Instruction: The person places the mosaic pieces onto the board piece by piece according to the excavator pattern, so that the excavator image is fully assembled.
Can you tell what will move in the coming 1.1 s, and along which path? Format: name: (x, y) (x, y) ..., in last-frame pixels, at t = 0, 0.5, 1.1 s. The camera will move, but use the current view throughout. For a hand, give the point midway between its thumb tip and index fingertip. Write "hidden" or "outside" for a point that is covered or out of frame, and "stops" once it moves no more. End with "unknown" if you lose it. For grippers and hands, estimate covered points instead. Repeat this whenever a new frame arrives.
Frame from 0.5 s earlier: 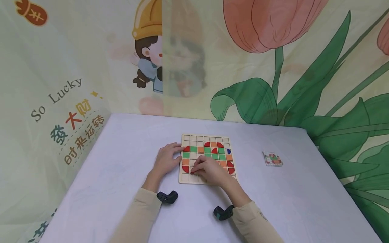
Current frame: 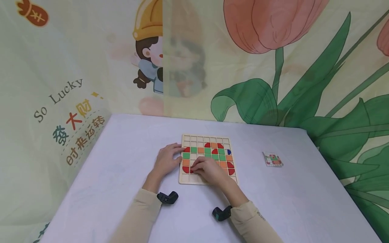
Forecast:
right hand: (191, 172) (193, 178) (209, 173)

